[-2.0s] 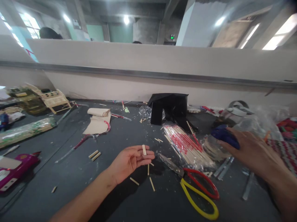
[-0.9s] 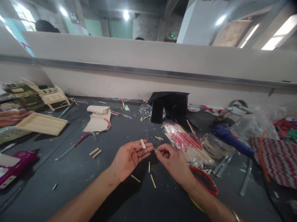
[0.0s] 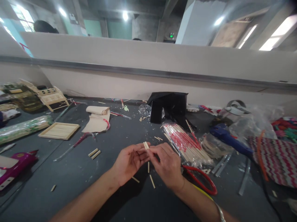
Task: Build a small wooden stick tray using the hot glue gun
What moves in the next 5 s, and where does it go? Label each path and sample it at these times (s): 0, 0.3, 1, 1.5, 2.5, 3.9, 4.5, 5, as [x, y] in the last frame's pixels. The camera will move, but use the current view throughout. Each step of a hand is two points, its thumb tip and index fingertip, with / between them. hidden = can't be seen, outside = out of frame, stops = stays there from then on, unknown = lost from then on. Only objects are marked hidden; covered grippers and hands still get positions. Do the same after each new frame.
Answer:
pair of short wooden sticks: [146, 146] [147, 147] [146, 147] [146, 148] [148, 154] stops
left hand: [142, 148]/[149, 145] [142, 148]/[150, 145] [142, 148]/[150, 145] [144, 149]/[150, 146] [149, 154]/[155, 154] [152, 155]/[156, 154] [152, 154]/[154, 157] [152, 153]/[154, 156]
right hand: [150, 150]/[149, 154] [151, 150]/[151, 155] [150, 152]/[149, 156] [148, 153]/[150, 154] [148, 162]/[146, 150] [149, 160]/[146, 149] stops

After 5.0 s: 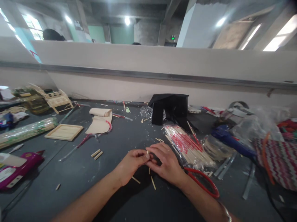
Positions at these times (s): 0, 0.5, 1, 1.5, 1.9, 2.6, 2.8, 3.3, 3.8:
pair of short wooden sticks: [148, 154] [153, 149] [153, 151] [153, 149] [153, 150] [152, 150] [150, 152] stops
wooden stick tray: [65, 132] [65, 132] [60, 132] [101, 134] [131, 135] stops
left hand: [153, 154]/[155, 158] [143, 144]/[145, 142] [84, 130]/[84, 130] unknown
right hand: [148, 160]/[145, 150] [153, 153]/[153, 143] [152, 155]/[152, 144] [152, 154]/[152, 144] [153, 154]/[152, 143] [151, 156]/[150, 143] [150, 157]/[149, 144] [148, 159]/[148, 144] [149, 160]/[147, 147]

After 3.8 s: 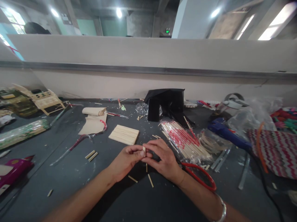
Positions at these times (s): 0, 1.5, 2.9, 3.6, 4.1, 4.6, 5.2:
pair of short wooden sticks: [144, 151] [144, 153] [146, 149] [144, 152] [144, 152] [144, 152] [149, 147]
left hand: [146, 152]/[148, 150] [142, 150]/[149, 152] [145, 150]/[148, 147] [144, 148]/[148, 151] [145, 151]/[150, 151] [146, 153]/[150, 152] [136, 140]/[135, 148]
right hand: [144, 159]/[142, 146] [144, 160]/[143, 147] [146, 155]/[144, 143] [144, 158]/[143, 145] [144, 159]/[143, 146] [143, 159]/[143, 147] [148, 153]/[149, 143]

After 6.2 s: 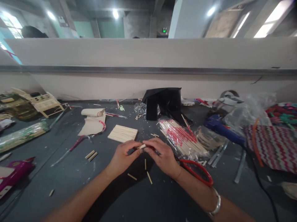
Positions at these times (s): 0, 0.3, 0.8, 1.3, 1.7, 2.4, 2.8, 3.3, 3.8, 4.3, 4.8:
pair of short wooden sticks: [142, 146] [144, 146] [143, 147] [143, 148] [143, 146] [142, 149] [137, 146] hidden hidden hidden [93, 159]
short wooden stick: [145, 164] [145, 164] [145, 164] [145, 164] [145, 164] [145, 164] [145, 164] [145, 166] [140, 167] [140, 160] [142, 153]
left hand: [141, 150]/[143, 146] [141, 150]/[143, 147] [142, 149]/[143, 147] [143, 150]/[143, 149] [143, 151]/[142, 141] [142, 150]/[143, 150] [133, 146]/[135, 146] [110, 140]/[108, 145] [105, 146]/[101, 153] unknown
right hand: [147, 149]/[142, 143] [148, 148]/[145, 144] [146, 148]/[144, 147] [146, 150]/[144, 150] [149, 148]/[146, 146] [144, 150]/[141, 149] [145, 149]/[141, 142] [148, 160]/[141, 159] [146, 161]/[144, 161] [144, 159]/[143, 161] [144, 153]/[141, 154]

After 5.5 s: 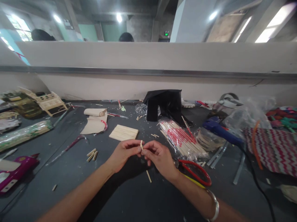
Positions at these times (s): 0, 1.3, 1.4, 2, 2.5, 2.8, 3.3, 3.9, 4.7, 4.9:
short wooden stick: [141, 144] [142, 146] [142, 146] [141, 153] [141, 153] [142, 152] [141, 153] [144, 151] [141, 153] [142, 152]
left hand: [142, 148]/[143, 143] [144, 150]/[143, 150] [143, 150]/[143, 150] [143, 151]/[144, 151] [143, 151]/[144, 152] [142, 150]/[146, 150] [143, 149]/[147, 152] [145, 148]/[150, 150] [143, 149]/[147, 152] [142, 149]/[148, 152]
right hand: [143, 149]/[145, 150] [143, 153]/[142, 142] [143, 154]/[141, 143] [143, 156]/[140, 145] [144, 156]/[139, 146] [145, 155]/[140, 145] [143, 156]/[138, 145] [146, 155]/[141, 145] [143, 157]/[138, 146] [143, 157]/[139, 147]

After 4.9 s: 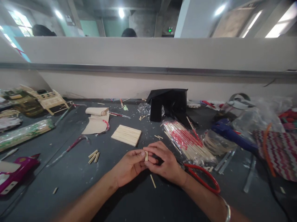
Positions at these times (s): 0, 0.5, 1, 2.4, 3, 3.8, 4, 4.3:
short wooden stick: [147, 156] [147, 156] [146, 156] [147, 156] [146, 157] [136, 151] [138, 151] [142, 151]
short wooden stick: [146, 156] [146, 156] [145, 156] [146, 156] [145, 157] [135, 151] [137, 151] [140, 151]
left hand: [147, 153]/[153, 156] [147, 153]/[152, 157] [147, 154]/[151, 155] [148, 154]/[152, 156] [147, 154]/[149, 156] [139, 146]/[145, 147] [139, 148]/[146, 147] [142, 150]/[148, 149]
right hand: [148, 161]/[143, 150] [147, 161]/[143, 150] [146, 162]/[141, 149] [147, 162]/[143, 151] [145, 163]/[142, 149] [214, 132]/[223, 122] [221, 133]/[225, 123] [213, 128]/[224, 115]

